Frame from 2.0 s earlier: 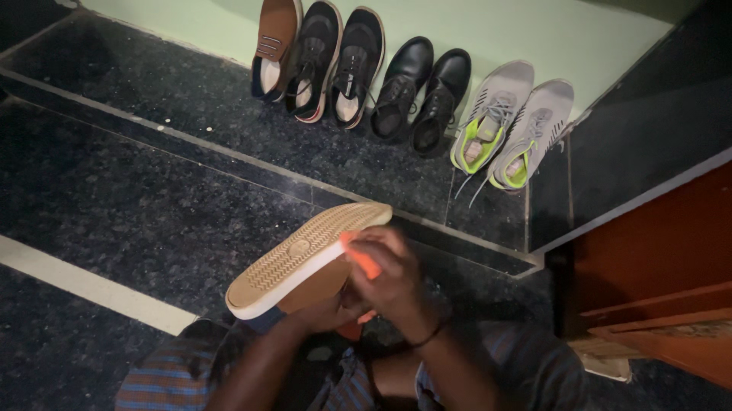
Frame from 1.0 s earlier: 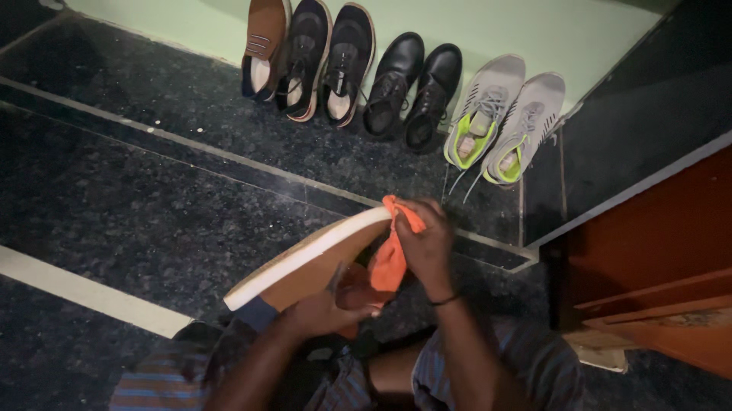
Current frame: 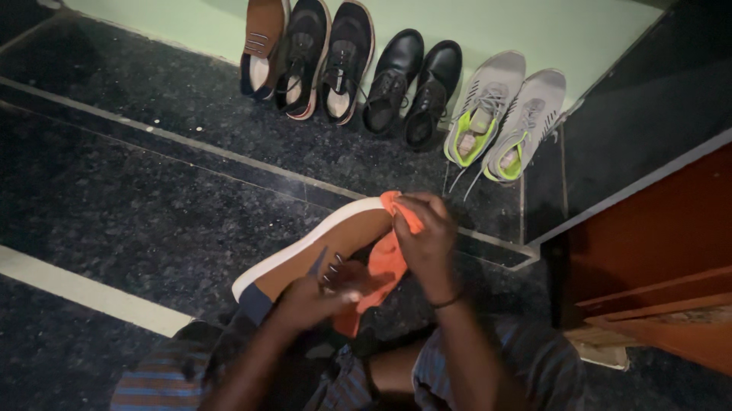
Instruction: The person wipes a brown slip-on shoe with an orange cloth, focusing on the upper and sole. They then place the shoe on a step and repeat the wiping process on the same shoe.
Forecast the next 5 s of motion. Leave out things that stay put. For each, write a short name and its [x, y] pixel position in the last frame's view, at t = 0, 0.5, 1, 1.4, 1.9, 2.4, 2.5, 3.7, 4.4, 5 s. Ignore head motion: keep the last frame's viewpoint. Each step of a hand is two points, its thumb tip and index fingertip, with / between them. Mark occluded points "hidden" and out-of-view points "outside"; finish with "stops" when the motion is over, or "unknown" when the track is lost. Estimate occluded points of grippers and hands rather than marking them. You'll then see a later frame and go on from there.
brown slip-on shoe: [316, 258] [323, 239] [302, 216] [319, 230] [307, 220] [313, 228] [323, 230] [316, 235] [305, 227] [327, 246]
orange cloth: [383, 260] [374, 263] [351, 277] [362, 263] [348, 280] [352, 271] [360, 268] [344, 291] [328, 287] [379, 264]
left hand: [355, 293]/[345, 256] [282, 230]/[325, 218] [230, 215]/[293, 197] [253, 220]/[315, 207] [235, 220]/[294, 203] [246, 223]/[308, 206] [260, 226]/[316, 211] [265, 234]/[321, 221] [231, 228]/[301, 210] [326, 261]/[336, 238]
right hand: [396, 213]/[397, 198] [387, 215]/[390, 200] [347, 245]/[347, 230] [376, 224]/[380, 207] [345, 254]/[341, 238] [365, 232]/[366, 219] [372, 231]/[374, 216] [334, 264]/[329, 246] [322, 278]/[317, 257] [400, 212]/[404, 197]

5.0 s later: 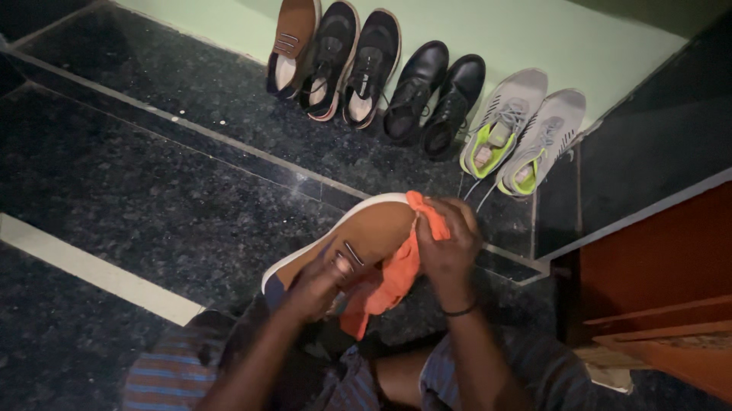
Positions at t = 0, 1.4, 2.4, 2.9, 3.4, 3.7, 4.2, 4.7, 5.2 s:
brown slip-on shoe: [343, 244] [324, 271] [340, 241] [328, 230] [326, 227] [341, 234] [304, 221] [333, 228] [353, 226]
orange cloth: [397, 265] [402, 268] [389, 263] [368, 278] [369, 275] [383, 266] [335, 299] [359, 294] [384, 281]
left hand: [343, 259]/[351, 238] [386, 314]/[370, 263] [326, 256]/[338, 229] [277, 228]/[315, 219] [278, 226]/[318, 216] [290, 226]/[337, 215] [238, 216]/[293, 202] [296, 217]/[334, 211] [365, 259]/[368, 248]
right hand: [420, 215]/[426, 201] [411, 229]/[396, 212] [401, 220]/[406, 206] [371, 245]/[376, 230] [379, 243]/[382, 227] [404, 230]/[403, 212] [330, 284]/[328, 270] [363, 242]/[364, 236] [392, 224]/[392, 216]

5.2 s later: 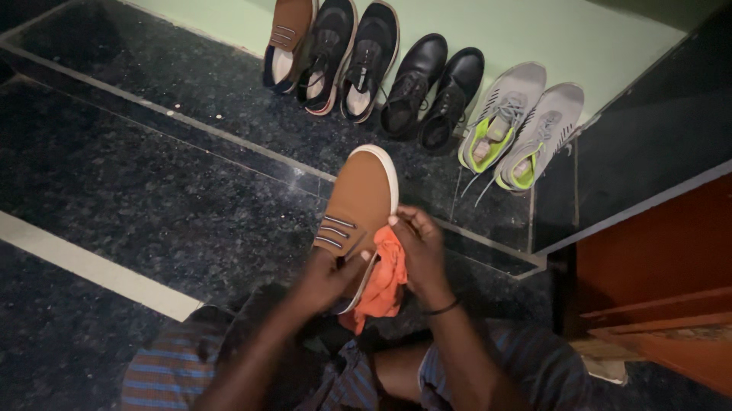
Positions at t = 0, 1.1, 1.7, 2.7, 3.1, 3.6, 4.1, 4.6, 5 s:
brown slip-on shoe: [352, 223] [348, 237] [320, 224] [334, 235] [338, 238] [347, 246] [312, 221] [355, 248] [313, 221]
orange cloth: [383, 277] [375, 277] [352, 290] [368, 290] [372, 289] [381, 287] [338, 304] [397, 261] [332, 300]
left hand: [364, 256]/[367, 244] [323, 231]/[336, 236] [287, 207]/[315, 213] [300, 212]/[324, 213] [307, 216]/[335, 219] [319, 220]/[343, 223] [284, 209]/[305, 204] [335, 228]/[355, 227] [286, 207]/[314, 209]
right hand: [391, 220]/[392, 212] [369, 242]/[370, 225] [340, 278]/[328, 264] [363, 259]/[353, 248] [365, 263]/[360, 248] [374, 249]/[368, 235] [329, 312]/[322, 301] [401, 226]/[405, 209] [326, 306]/[322, 297]

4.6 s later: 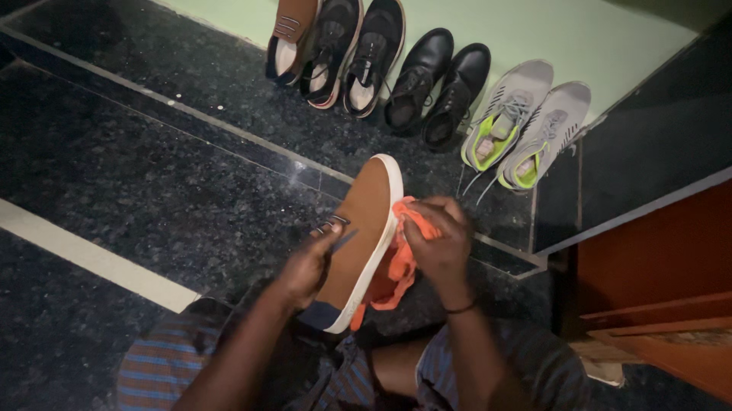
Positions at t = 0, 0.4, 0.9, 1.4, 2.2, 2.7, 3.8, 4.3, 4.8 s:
brown slip-on shoe: [355, 243] [313, 215] [348, 231] [331, 217] [342, 225] [347, 243] [340, 258] [340, 261] [348, 260]
orange cloth: [397, 257] [331, 294] [380, 271] [345, 277] [370, 282] [380, 284] [351, 259] [367, 264] [400, 285]
left hand: [336, 222]/[355, 222] [286, 200]/[315, 203] [327, 217]/[346, 215] [324, 221]/[342, 223] [357, 245]/[356, 242] [353, 289]/[355, 279] [372, 301]/[383, 273] [361, 308]/[375, 287] [360, 312]/[377, 270]
right hand: [403, 222]/[406, 205] [324, 301]/[321, 291] [391, 229]/[393, 214] [337, 271]/[333, 251] [364, 245]/[365, 232] [370, 239]/[374, 229] [354, 263]/[343, 244] [363, 261]/[355, 243] [388, 240]/[384, 222]

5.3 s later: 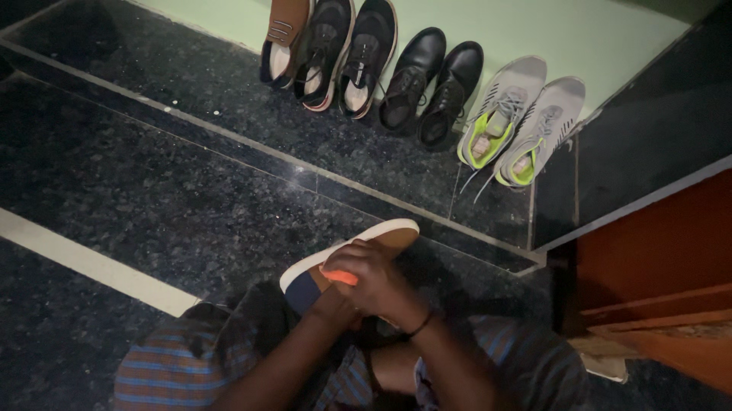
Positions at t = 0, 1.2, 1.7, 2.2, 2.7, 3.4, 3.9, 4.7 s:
brown slip-on shoe: [339, 260] [330, 248] [337, 224] [340, 214] [340, 214] [349, 222] [304, 206] [345, 243]
orange cloth: [342, 277] [375, 281] [395, 254] [389, 256] [376, 266] [384, 260] [341, 277] [380, 263]
left hand: [368, 306]/[383, 281] [353, 280]/[354, 271] [368, 270]/[363, 250] [362, 267]/[352, 244] [347, 254]/[356, 235] [356, 260]/[360, 244] [301, 235]/[308, 221] [331, 239]/[342, 230]
right hand: [333, 283]/[325, 268] [367, 244]/[356, 230] [410, 211]/[414, 196] [397, 216]/[402, 200] [374, 232]/[374, 214] [382, 230]/[382, 210] [327, 268]/[324, 252] [384, 232]/[386, 213]

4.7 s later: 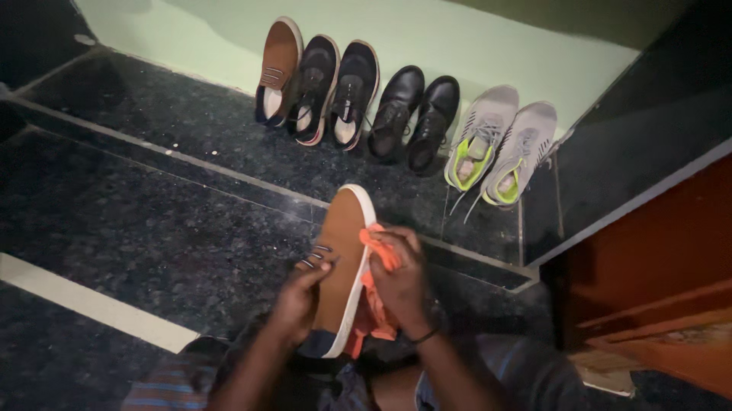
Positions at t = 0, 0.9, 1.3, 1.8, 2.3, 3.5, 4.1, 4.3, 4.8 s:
brown slip-on shoe: [340, 268] [288, 235] [317, 251] [334, 277] [315, 263] [331, 270] [312, 255] [326, 266] [303, 251]
orange cloth: [374, 285] [336, 291] [362, 304] [358, 286] [337, 305] [353, 285] [338, 304] [350, 287] [333, 308]
left hand: [326, 266]/[337, 256] [275, 242]/[282, 234] [341, 277]/[348, 275] [335, 264]/[345, 258] [297, 245]/[317, 232] [294, 251]/[311, 253] [267, 244]/[302, 241] [284, 246]/[308, 250] [248, 236]/[290, 234]
right hand: [376, 256]/[376, 237] [314, 303]/[329, 252] [360, 261]/[362, 240] [356, 262]/[355, 239] [327, 289]/[325, 271] [353, 263]/[355, 242] [331, 286]/[324, 270] [348, 260]/[350, 238] [326, 296]/[319, 278]

